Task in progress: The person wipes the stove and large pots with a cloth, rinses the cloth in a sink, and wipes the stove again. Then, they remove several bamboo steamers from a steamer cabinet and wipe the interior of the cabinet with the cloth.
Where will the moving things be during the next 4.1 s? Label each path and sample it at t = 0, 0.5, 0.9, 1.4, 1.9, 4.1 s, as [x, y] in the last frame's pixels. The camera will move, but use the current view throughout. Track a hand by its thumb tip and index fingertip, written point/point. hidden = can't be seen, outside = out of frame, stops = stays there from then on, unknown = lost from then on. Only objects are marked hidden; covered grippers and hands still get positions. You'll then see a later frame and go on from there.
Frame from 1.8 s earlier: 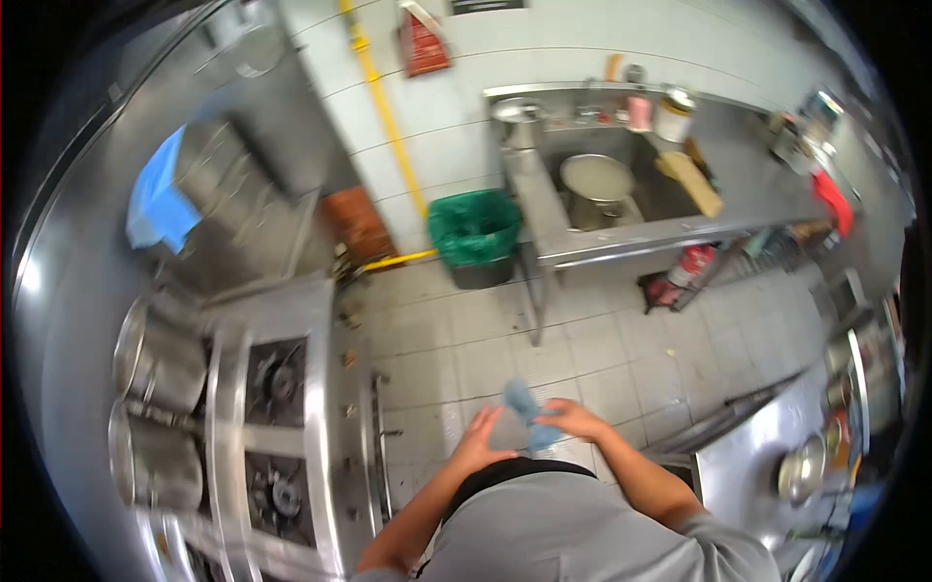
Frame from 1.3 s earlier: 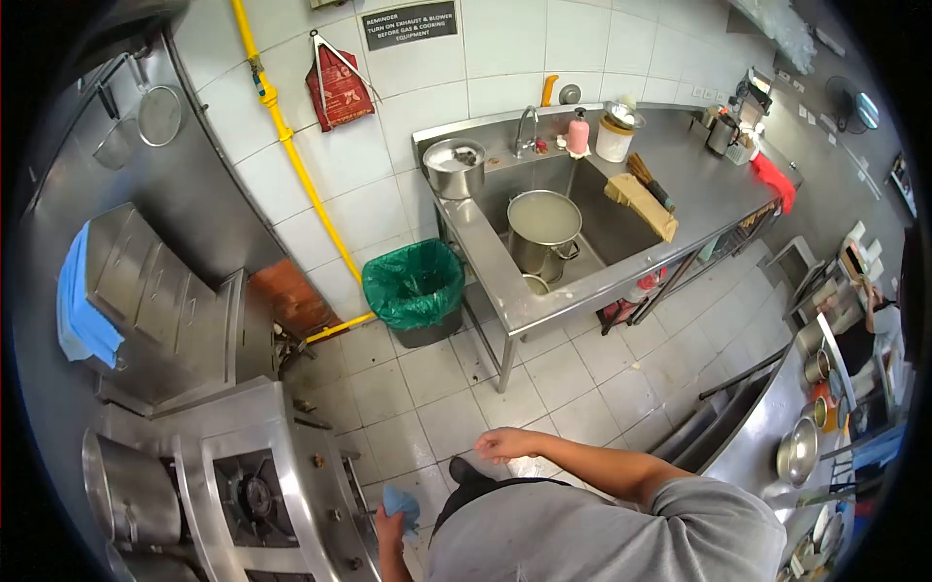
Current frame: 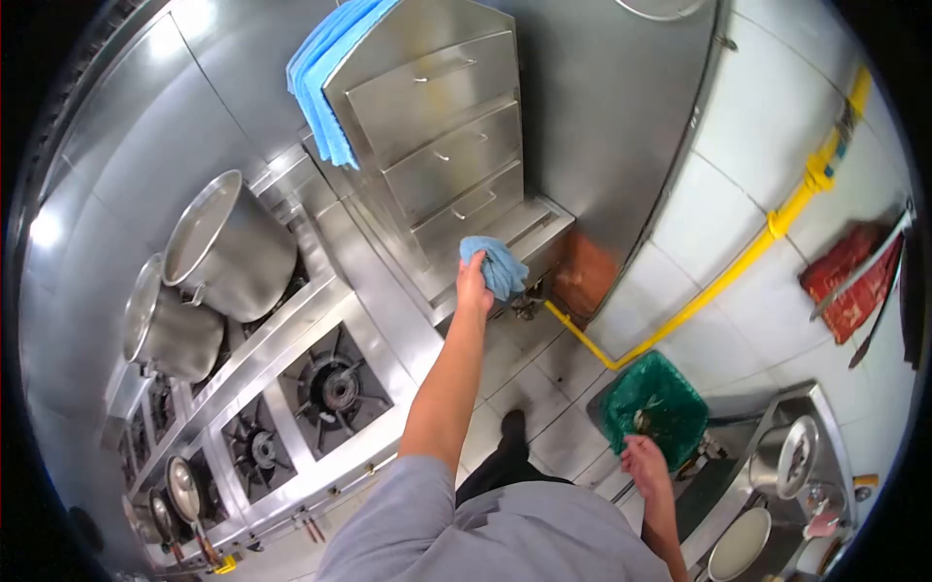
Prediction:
blue wiping cloth: [497, 266] [502, 240] [559, 292] [589, 339] [445, 385] hidden
steel steamer drawer with slatted rack: [469, 212] [484, 222] [512, 244] [535, 271] [513, 277] [513, 277]
small dark bamboo steamer with buns and orange garnish: hidden [442, 221] [442, 221] [442, 221] [501, 274] hidden
left hand: [483, 248]/[479, 241] [484, 222]/[487, 215] [551, 272]/[547, 266] [588, 328]/[583, 316] [431, 371]/[423, 358] [609, 462]/[603, 453]
right hand: [635, 439]/[630, 437] [649, 445]/[646, 447] [645, 373]/[643, 378] [547, 256]/[548, 250] [525, 266]/[535, 268] outside

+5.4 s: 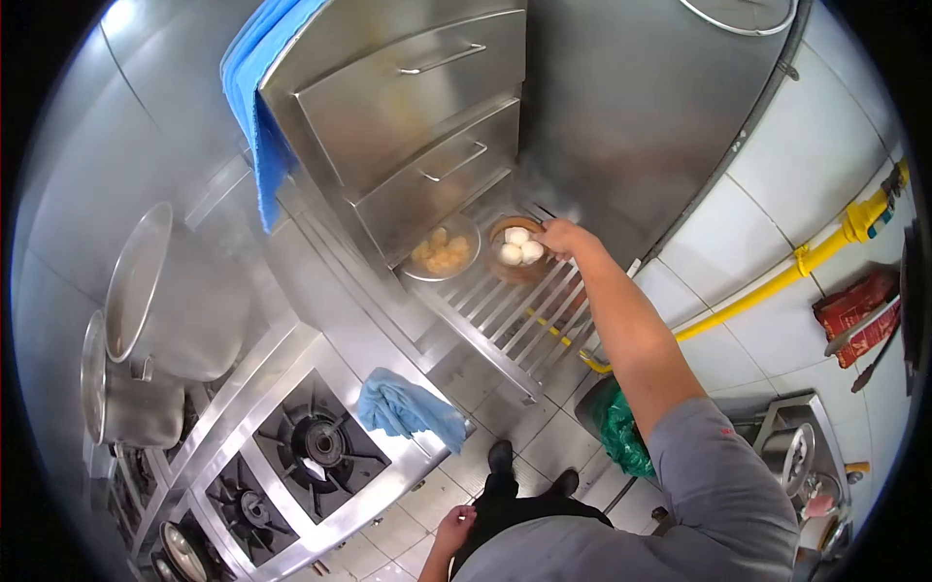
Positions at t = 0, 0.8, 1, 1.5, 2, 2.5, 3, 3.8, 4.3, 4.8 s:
steel steamer drawer with slatted rack: [521, 301] [521, 301] [521, 301] [521, 301] [521, 301] [521, 301] [521, 301] [473, 241] [466, 233] [466, 233]
steel steamer drawer with slatted rack: [441, 178] [441, 178] [441, 178] [441, 178] [441, 178] [441, 178] [441, 178] [441, 178] [444, 174] [518, 222]
small dark bamboo steamer with buns: [520, 247] [741, 460] outside outside hidden hidden hidden hidden hidden hidden
left hand: [475, 511]/[473, 508] [548, 486]/[548, 483] [562, 471]/[559, 471] [632, 494]/[625, 491] [623, 496]/[615, 492] [592, 486]/[586, 484] [469, 494]/[467, 490] [458, 523]/[457, 522] [461, 541]/[460, 538] [437, 487]/[436, 478]
right hand: [533, 232]/[545, 233] [786, 484]/[784, 478] outside outside outside [753, 576]/[747, 573] [615, 350]/[606, 348] [485, 233]/[479, 243] [474, 161]/[465, 162] [591, 219]/[575, 230]

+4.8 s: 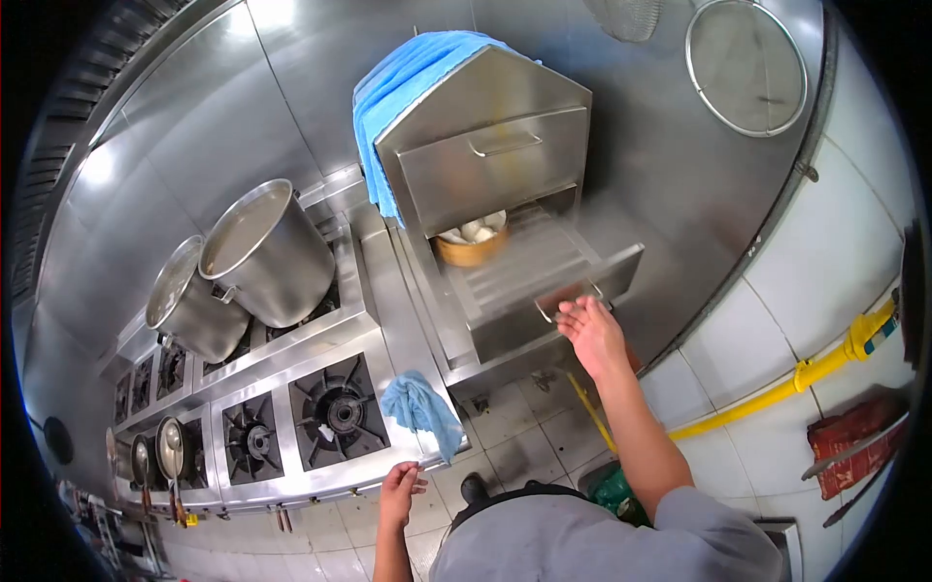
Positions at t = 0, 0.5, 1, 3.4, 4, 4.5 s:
steel steamer drawer with slatted rack: [542, 284] [566, 332] stops
left hand: [413, 468]/[416, 462] [439, 439]/[442, 432] [465, 366]/[449, 360] unknown
right hand: [595, 294]/[580, 300] [651, 384]/[638, 390] [664, 389]/[659, 397] unknown

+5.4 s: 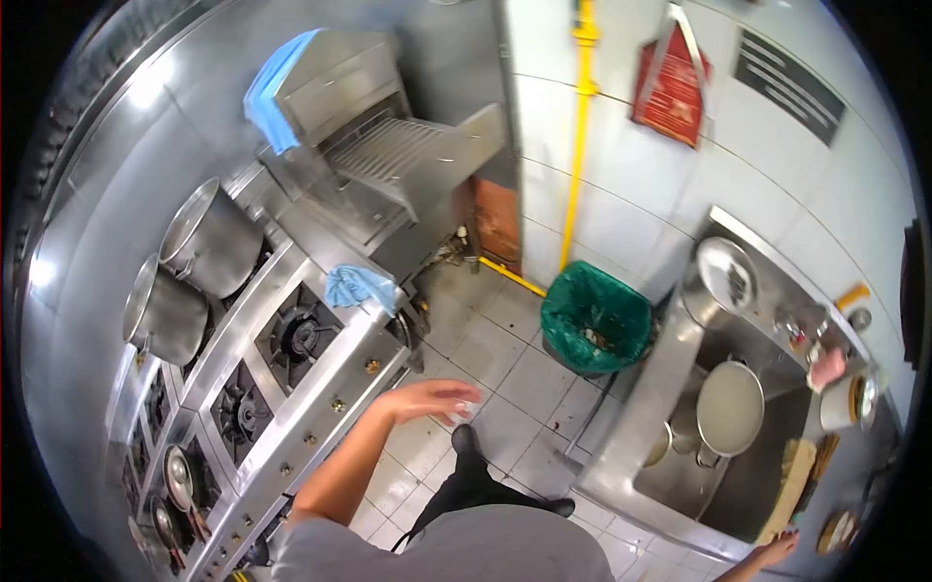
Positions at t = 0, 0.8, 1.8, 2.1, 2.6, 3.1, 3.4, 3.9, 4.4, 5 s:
blue wiping cloth: [360, 288] [347, 275] [396, 113] [344, 143] [364, 107] [333, 138] [389, 123] [354, 143] [416, 117] [404, 120]
left hand: [466, 404]/[477, 392] [362, 277]/[349, 267] [402, 131]/[410, 117] [345, 165]/[355, 151] [378, 113]/[377, 108] [333, 160]/[329, 144] [402, 136]/[402, 123] [350, 161]/[358, 151] [428, 131]/[434, 119] [421, 155]/[433, 140]
right hand: [797, 530]/[795, 525] [503, 281]/[502, 282] [484, 201]/[482, 205] [482, 180]/[478, 181] [472, 195]/[473, 197] [498, 182]/[498, 181] [499, 193]/[498, 193] [476, 195]/[476, 197] [474, 198]/[475, 200] [476, 201]/[478, 204]

